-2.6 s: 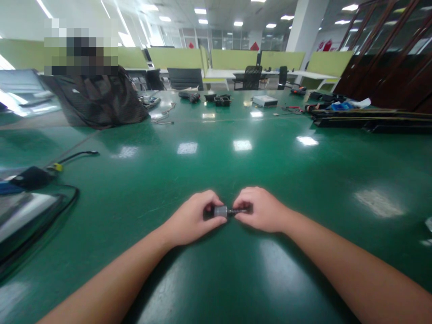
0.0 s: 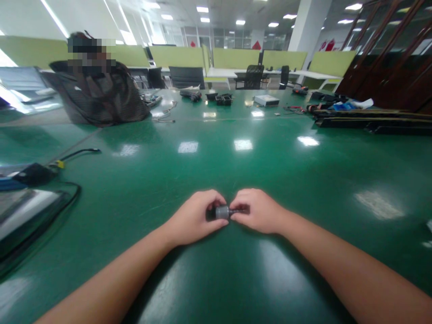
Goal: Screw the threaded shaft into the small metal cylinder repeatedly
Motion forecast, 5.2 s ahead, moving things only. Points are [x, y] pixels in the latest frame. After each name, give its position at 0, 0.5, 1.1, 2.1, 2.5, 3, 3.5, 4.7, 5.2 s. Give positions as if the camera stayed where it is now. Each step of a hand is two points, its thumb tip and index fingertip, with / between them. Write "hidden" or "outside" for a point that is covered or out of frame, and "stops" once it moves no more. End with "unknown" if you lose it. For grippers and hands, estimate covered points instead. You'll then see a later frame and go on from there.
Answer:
small black threaded nut: [232, 212] [232, 213] [233, 212] [235, 212] [240, 212] [246, 209] [253, 208] [234, 212] [232, 213]
right hand: [234, 217]/[233, 214] [235, 220]/[231, 216] [236, 217]/[233, 213] [238, 217]/[235, 215] [243, 217]/[240, 214] [248, 215]/[246, 212] [256, 213]/[252, 209] [239, 217]/[232, 214] [233, 217]/[230, 215]

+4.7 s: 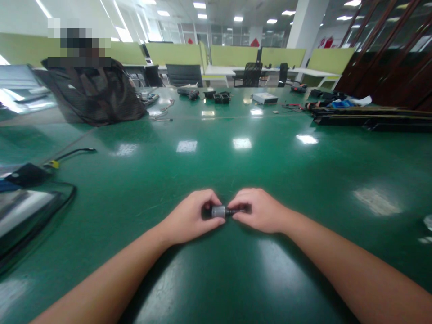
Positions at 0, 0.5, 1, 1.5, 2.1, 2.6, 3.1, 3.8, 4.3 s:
small black threaded nut: [230, 212] [229, 212] [228, 212] [229, 212] [241, 209] [250, 205] [228, 213] stops
right hand: [235, 217]/[229, 213] [230, 216]/[227, 214] [230, 218]/[228, 215] [234, 217]/[230, 216] [244, 215]/[241, 213] [252, 210]/[250, 207] [232, 221]/[227, 216] [228, 220]/[226, 213] [230, 216]/[228, 215]

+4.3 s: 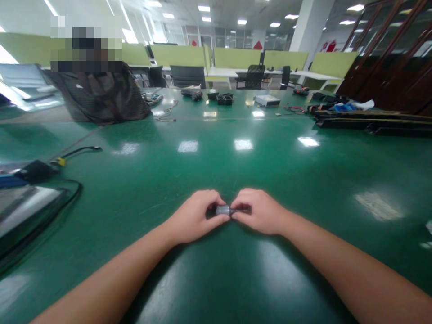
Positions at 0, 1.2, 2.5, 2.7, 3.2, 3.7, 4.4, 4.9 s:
small black threaded nut: [233, 211] [236, 212] [245, 210] [233, 212] stops
right hand: [234, 216]/[233, 215] [240, 217]/[238, 215] [245, 215]/[243, 211] [235, 219]/[232, 215] stops

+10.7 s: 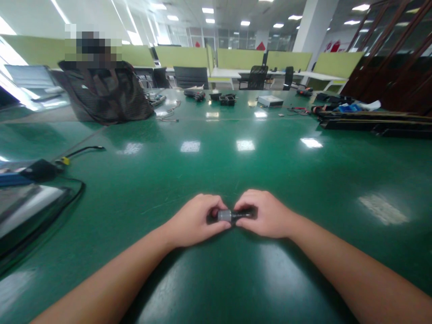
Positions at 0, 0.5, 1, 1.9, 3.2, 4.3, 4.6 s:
small black threaded nut: [236, 216] [236, 216] [237, 217] [250, 214] [236, 216] stops
right hand: [239, 225]/[236, 216] [239, 222]/[236, 220] [241, 222]/[237, 220] [254, 218]/[250, 215] [235, 223]/[234, 219] [240, 224]/[238, 222] [242, 225]/[239, 223]

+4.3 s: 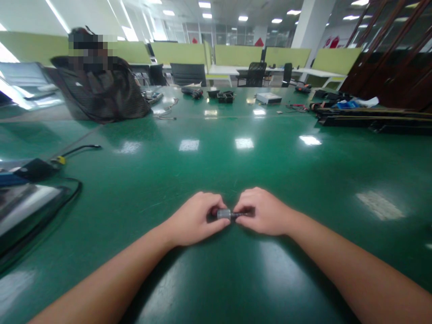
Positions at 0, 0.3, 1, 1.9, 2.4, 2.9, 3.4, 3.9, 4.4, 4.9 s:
small black threaded nut: [236, 214] [236, 215] [240, 215] [247, 214] [257, 210] [245, 215] [234, 216] stops
right hand: [237, 221]/[235, 219] [239, 222]/[236, 220] [244, 221]/[241, 220] [250, 219]/[249, 218] [261, 215]/[258, 215] [248, 221]/[246, 219] [237, 221]/[234, 218] [235, 222]/[233, 220] [237, 222]/[234, 220] [239, 222]/[236, 221]

